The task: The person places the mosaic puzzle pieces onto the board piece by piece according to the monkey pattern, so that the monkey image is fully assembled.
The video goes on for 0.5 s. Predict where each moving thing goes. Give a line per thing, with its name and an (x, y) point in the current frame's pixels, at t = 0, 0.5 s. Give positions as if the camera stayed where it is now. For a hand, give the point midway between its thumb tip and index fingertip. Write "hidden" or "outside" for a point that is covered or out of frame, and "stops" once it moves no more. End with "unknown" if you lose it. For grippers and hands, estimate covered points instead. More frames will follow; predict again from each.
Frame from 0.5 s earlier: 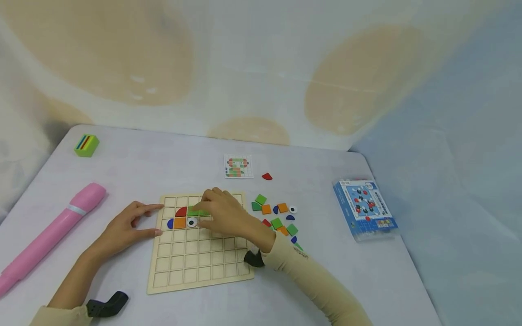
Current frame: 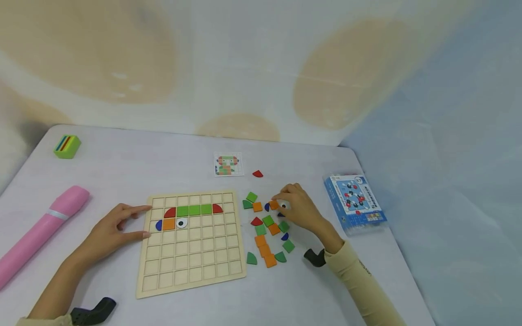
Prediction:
right hand: (275, 206) (287, 208)

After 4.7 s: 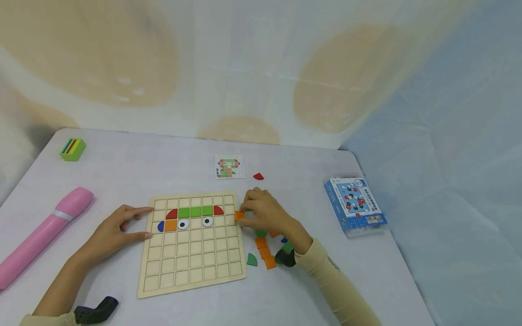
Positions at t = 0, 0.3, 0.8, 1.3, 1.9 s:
orange square tile: (240, 216) (223, 220) stops
right hand: (242, 218) (224, 221) (219, 222) (247, 206) (284, 218)

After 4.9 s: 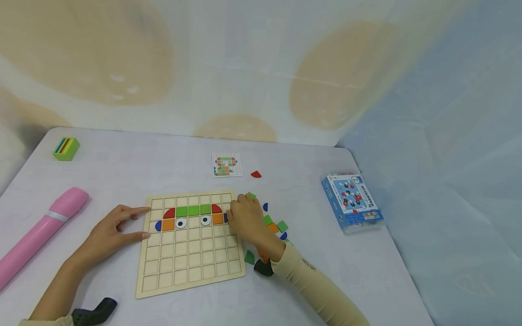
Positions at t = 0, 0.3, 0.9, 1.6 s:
right hand: (232, 215) (230, 216) (258, 174) (260, 181)

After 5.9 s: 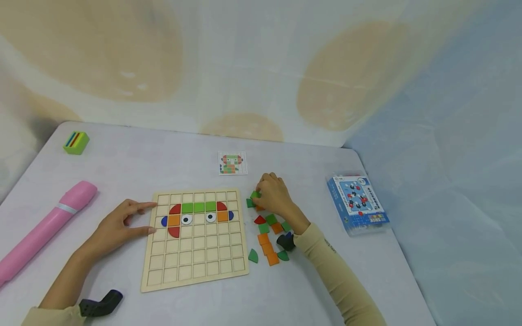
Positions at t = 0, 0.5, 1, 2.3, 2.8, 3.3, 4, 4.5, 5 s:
light green square tile: (255, 196) (212, 221) (188, 232) stops
mint green square tile: (264, 228) (264, 228) (264, 228) (264, 228) (264, 228) (264, 227) (238, 226) (212, 230) (210, 230)
right hand: (256, 197) (213, 222) (192, 232) (245, 216) (267, 225) (264, 229) (241, 228) (217, 229) (213, 230)

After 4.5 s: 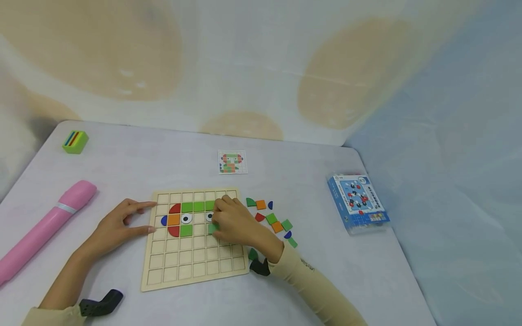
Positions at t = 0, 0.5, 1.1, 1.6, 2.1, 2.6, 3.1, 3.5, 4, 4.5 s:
red quarter-circle tile: (259, 217) (259, 217) (259, 217) (259, 217) (259, 216) (253, 219) (224, 225) stops
right hand: (217, 229) (213, 229) (242, 218) (262, 217) (258, 220) (252, 223) (224, 228) (226, 227) (224, 226) (242, 223)

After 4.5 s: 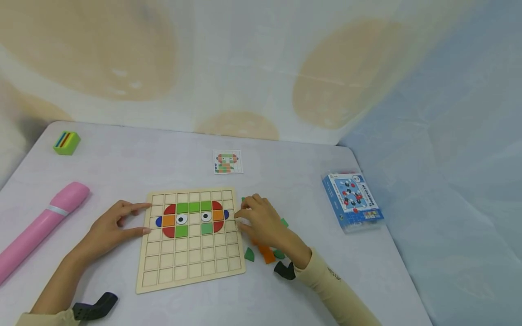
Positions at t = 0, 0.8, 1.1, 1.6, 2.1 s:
blue rounded tile: (266, 204) (266, 204) (269, 203) (270, 206) (254, 207)
right hand: (238, 223) (268, 205) (268, 206) (271, 210) (256, 211)

